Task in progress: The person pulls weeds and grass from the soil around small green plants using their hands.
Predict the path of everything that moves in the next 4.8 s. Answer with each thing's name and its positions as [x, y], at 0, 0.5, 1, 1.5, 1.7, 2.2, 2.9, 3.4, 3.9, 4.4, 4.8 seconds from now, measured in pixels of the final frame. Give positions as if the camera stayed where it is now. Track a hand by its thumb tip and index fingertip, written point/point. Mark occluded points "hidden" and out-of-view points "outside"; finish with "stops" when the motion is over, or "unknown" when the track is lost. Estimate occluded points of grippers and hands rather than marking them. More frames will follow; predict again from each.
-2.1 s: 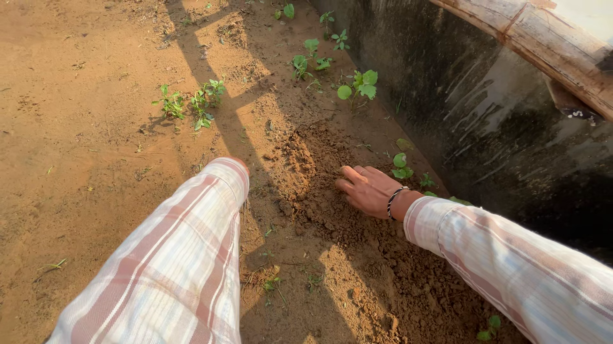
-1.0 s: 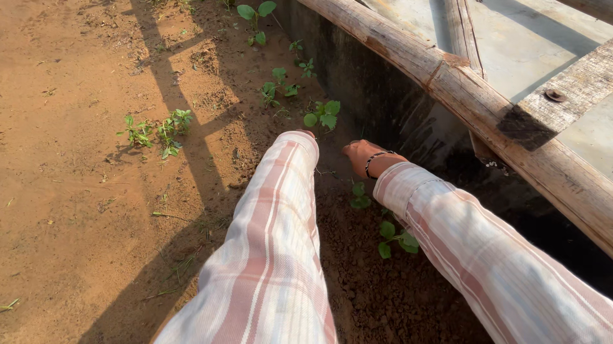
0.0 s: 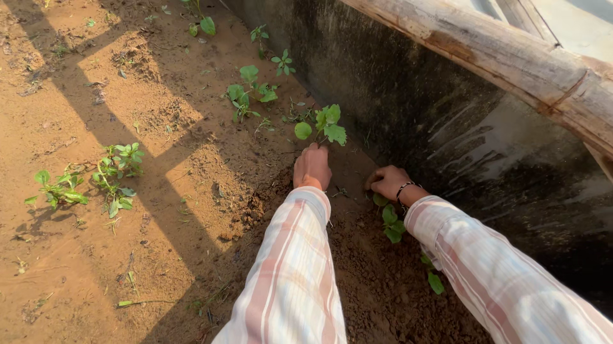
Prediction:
yellowish-brown leaf: [372, 179] [364, 199] hidden hidden hidden hidden [290, 185] [270, 195] stops
left hand: [320, 171]/[321, 160] [294, 197]/[299, 188] [282, 179]/[285, 185] [303, 178]/[305, 186] [305, 178]/[307, 186] [297, 183]/[289, 185] [288, 172]/[292, 180] [270, 186]/[268, 191] [268, 186]/[268, 192] [270, 185]/[265, 197] [273, 185]/[266, 195]
right hand: [372, 189]/[368, 186] [362, 206]/[366, 192] [368, 204]/[365, 197] [367, 207]/[369, 204] [365, 196]/[366, 194] [361, 215]/[363, 205] [333, 186]/[324, 182] [332, 201]/[335, 195] [337, 188]/[342, 185] stops

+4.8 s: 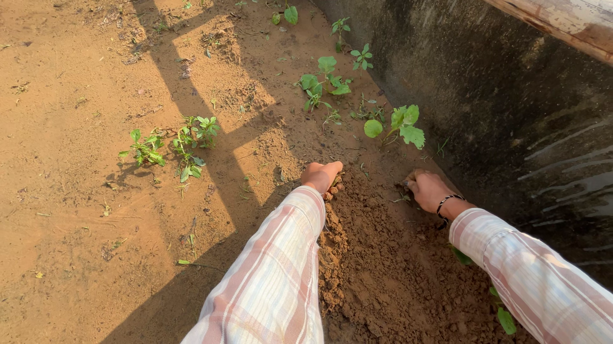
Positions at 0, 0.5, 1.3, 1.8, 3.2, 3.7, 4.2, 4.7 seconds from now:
yellowish-brown leaf: [336, 180] [333, 180] hidden hidden [299, 195] [300, 187] [320, 171] hidden
left hand: [340, 167]/[330, 177] [337, 167]/[328, 177] [338, 170]/[331, 181] [328, 171]/[322, 179] [281, 161]/[286, 172] [303, 194]/[301, 181] [325, 174]/[326, 156] [327, 167]/[328, 158]
right hand: [408, 182]/[410, 183] [421, 165]/[424, 163] [397, 172]/[394, 181] [413, 164]/[416, 178] [362, 151]/[343, 139] [353, 172]/[332, 151] [355, 183]/[347, 172] [380, 159]/[361, 146]

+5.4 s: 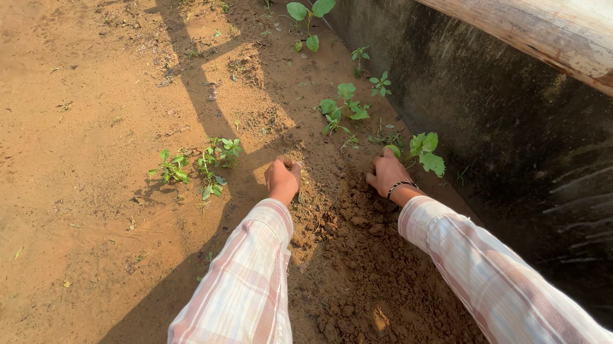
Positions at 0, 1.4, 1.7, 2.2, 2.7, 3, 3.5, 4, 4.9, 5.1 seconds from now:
small thin green weed sprig: [350, 142] [350, 142] [350, 142] [349, 182] [359, 190] [367, 188] hidden hidden hidden hidden
left hand: [298, 166]/[292, 167] [328, 178]/[322, 165] [323, 159]/[318, 164] [215, 166]/[208, 166] [311, 184]/[317, 179] [363, 198]/[366, 185] [242, 177]/[224, 156] [344, 199]/[342, 181] [301, 197]/[296, 183] [299, 205]/[296, 189]
right hand: [369, 178]/[376, 172] [361, 168]/[359, 162] [359, 168]/[339, 144] [381, 213]/[356, 200] [386, 200]/[378, 198] [377, 190]/[372, 185] [394, 199]/[380, 179] [408, 228]/[394, 204] [332, 225]/[328, 200] [383, 224]/[392, 201]

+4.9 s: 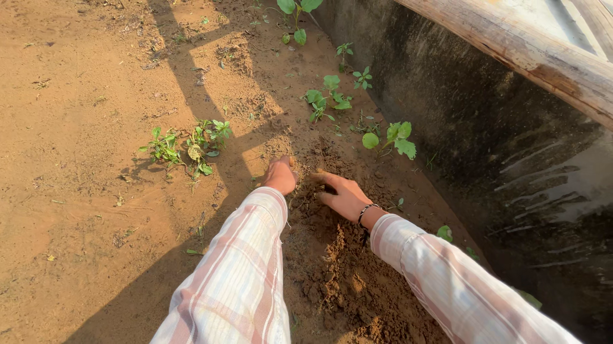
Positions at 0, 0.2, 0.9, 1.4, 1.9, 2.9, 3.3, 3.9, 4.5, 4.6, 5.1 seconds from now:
left hand: [294, 175]/[288, 162] [292, 182]/[289, 168] [288, 181]/[286, 167] [273, 168]/[272, 159] [286, 182]/[282, 141] [349, 172]/[347, 158] [347, 178]/[346, 163] stops
right hand: [325, 198]/[321, 176] [370, 199]/[378, 180] [340, 185]/[337, 166] [363, 210]/[351, 182] [383, 210]/[365, 185] [427, 186]/[430, 181] [433, 182]/[441, 175] [422, 182]/[421, 172] [433, 168]/[439, 168] [434, 164]/[439, 163] [435, 165]/[432, 160]

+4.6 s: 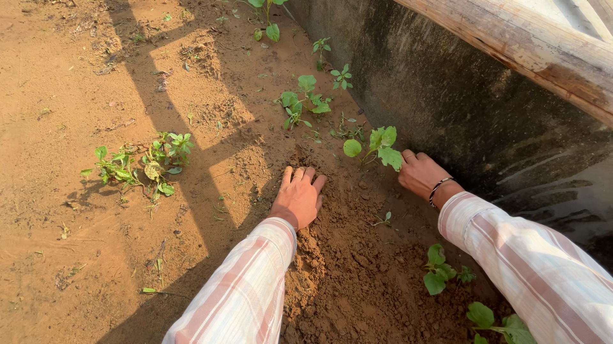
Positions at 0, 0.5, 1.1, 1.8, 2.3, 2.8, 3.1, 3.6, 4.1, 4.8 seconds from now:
thin grass blade: hidden hidden hidden hidden hidden hidden [306, 190] [233, 205] [153, 221] [153, 221]
left hand: [319, 196]/[321, 176] [315, 198]/[319, 177] [318, 199]/[321, 177] [317, 202]/[321, 183] [318, 202]/[321, 179] [308, 209]/[313, 196] [279, 185]/[290, 191] [201, 173]/[199, 174] [276, 183]/[255, 165] [304, 209]/[306, 190]
right hand: [415, 175]/[420, 175] [415, 176]/[413, 169] [407, 192]/[403, 189] [416, 182]/[411, 177] [406, 195]/[400, 188] [384, 203]/[384, 196] [324, 195]/[324, 189] [268, 199]/[234, 170] [303, 185]/[289, 173] [376, 178]/[361, 178]

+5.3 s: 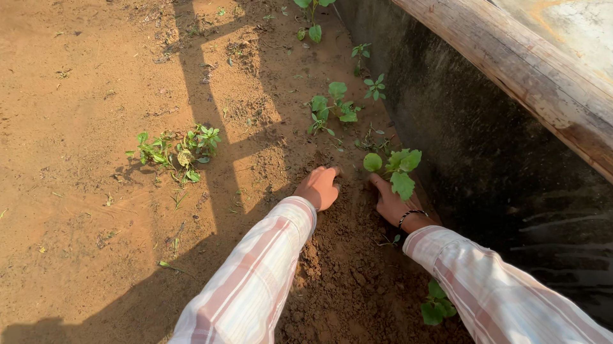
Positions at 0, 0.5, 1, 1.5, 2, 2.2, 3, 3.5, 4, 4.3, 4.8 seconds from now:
tiny pale-leaved weed with a thin stem: [394, 240] [394, 240] [394, 240] [394, 240] [394, 240] [394, 240] [394, 240] [394, 240] [394, 240] [383, 217] [362, 204]
left hand: [335, 187]/[340, 174] [355, 202]/[349, 184] [337, 208]/[337, 185] [342, 208]/[335, 204] [345, 217]/[338, 184] [346, 219]/[338, 187] [349, 211]/[342, 187] [356, 213]/[352, 195] [373, 241]/[371, 222] [369, 224]/[366, 213] [363, 215]/[355, 207]
right hand: [383, 195]/[369, 173] [385, 195]/[363, 177] [421, 202]/[407, 183] [375, 210]/[360, 196] [415, 198]/[401, 182] [416, 216]/[398, 191] [409, 181]/[413, 172] [367, 205]/[365, 203] [416, 219]/[399, 198] [414, 237]/[397, 212] [418, 251]/[392, 216]

